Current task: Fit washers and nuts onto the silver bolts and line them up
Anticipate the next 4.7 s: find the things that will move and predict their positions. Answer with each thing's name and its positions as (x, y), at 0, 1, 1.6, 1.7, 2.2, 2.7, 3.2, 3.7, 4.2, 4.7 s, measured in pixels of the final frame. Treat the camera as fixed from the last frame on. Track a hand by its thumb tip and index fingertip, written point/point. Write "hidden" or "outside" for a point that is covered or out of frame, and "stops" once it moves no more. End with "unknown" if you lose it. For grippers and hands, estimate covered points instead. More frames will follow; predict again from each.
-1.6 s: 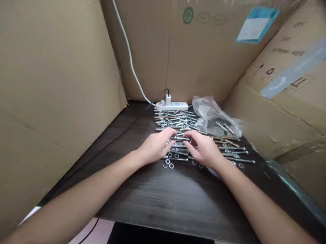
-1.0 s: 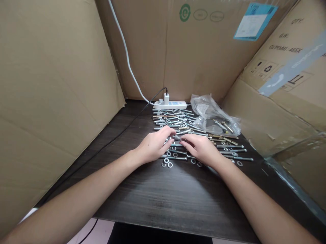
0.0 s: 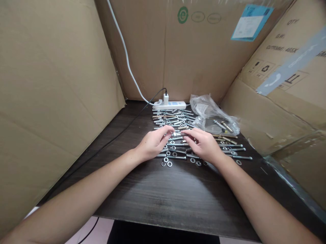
left hand: (170, 135)/(173, 134) (174, 141)/(174, 138) (171, 138)/(177, 138) (171, 138)/(176, 138) (172, 139)/(169, 145) (171, 139)/(176, 138) (172, 139)/(172, 141) (172, 139)/(169, 142) (172, 138)/(174, 138) (173, 140)/(169, 146)

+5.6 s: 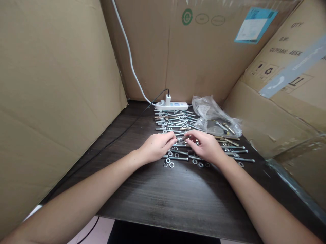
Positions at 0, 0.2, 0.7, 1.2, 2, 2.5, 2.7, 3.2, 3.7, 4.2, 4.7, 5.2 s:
left hand: (176, 140)/(174, 145) (176, 140)/(173, 145) (174, 140)/(179, 141) (176, 139)/(172, 146) (174, 140)/(178, 139) (176, 139)/(172, 146) (175, 139)/(173, 143) (174, 139)/(178, 140) (174, 140)/(180, 140) (176, 138)/(173, 142) (174, 138)/(178, 137) (175, 138)/(177, 138)

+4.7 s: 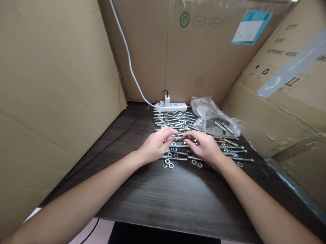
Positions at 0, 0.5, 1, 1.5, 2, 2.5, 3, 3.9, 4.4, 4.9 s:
left hand: (173, 139)/(177, 138) (174, 139)/(176, 138) (174, 139)/(172, 142) (173, 140)/(176, 139) (174, 139)/(170, 145) (173, 139)/(177, 139) (174, 139)/(170, 145) (173, 138)/(174, 140) (173, 138)/(175, 140) (173, 138)/(171, 144)

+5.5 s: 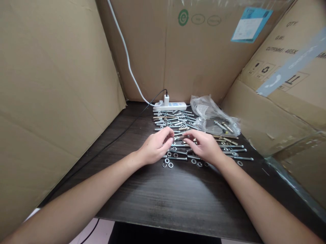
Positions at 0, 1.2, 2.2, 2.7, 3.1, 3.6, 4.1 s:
silver hex nut: (174, 138) (172, 138) (185, 175) stops
brown metal bolt sleeve: hidden hidden (190, 133) (185, 137) stops
left hand: (173, 139)/(173, 140) (172, 137)/(170, 143) (187, 170)/(180, 169) (176, 141)/(174, 138) (177, 142)/(173, 140) (177, 141)/(174, 140) (174, 138)/(169, 144)

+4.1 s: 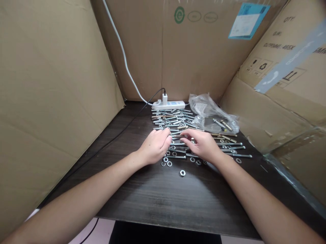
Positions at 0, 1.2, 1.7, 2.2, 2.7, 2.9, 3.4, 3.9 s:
silver bolt: (180, 136) (189, 130) (183, 135) (180, 138) (188, 140) (196, 143) (222, 169) (210, 164)
flat silver washer: (170, 137) (192, 174) stops
brown metal bolt sleeve: (183, 136) (190, 130) (180, 135) (177, 138) (180, 139) (184, 143) (190, 159) (194, 163)
left hand: (172, 137)/(168, 143) (194, 178)/(185, 173) (177, 143)/(175, 138) (176, 141)/(175, 139) (177, 142)/(176, 140) (179, 146)/(178, 143) (191, 164)/(188, 160) (192, 164)/(188, 160)
right hand: (182, 141)/(181, 138) (189, 134)/(187, 131) (184, 139)/(182, 136) (181, 143)/(179, 140) (187, 143)/(188, 141) (199, 148)/(199, 147) (233, 172)/(230, 169) (219, 166)/(217, 163)

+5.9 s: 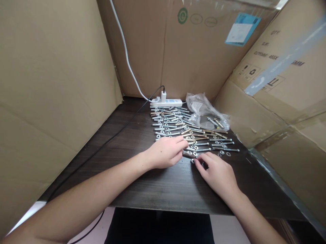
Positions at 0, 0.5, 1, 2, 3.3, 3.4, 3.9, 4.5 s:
sleeved silver bolt with nut: (212, 122) (212, 122) (211, 121) (187, 126) (178, 135) (177, 134) (175, 134) (175, 130)
left hand: (182, 151)/(185, 150) (181, 152)/(184, 151) (179, 149)/(181, 149) (175, 138)/(179, 133) (175, 137)/(174, 135) (175, 137)/(173, 136) (175, 135)/(170, 140) (171, 133)/(174, 133)
right hand: (198, 160)/(200, 164) (214, 136)/(215, 140) (213, 121)/(212, 121) (191, 130)/(189, 128) (181, 137)/(176, 135) (181, 137)/(176, 135) (180, 138)/(173, 132) (181, 136)/(175, 131)

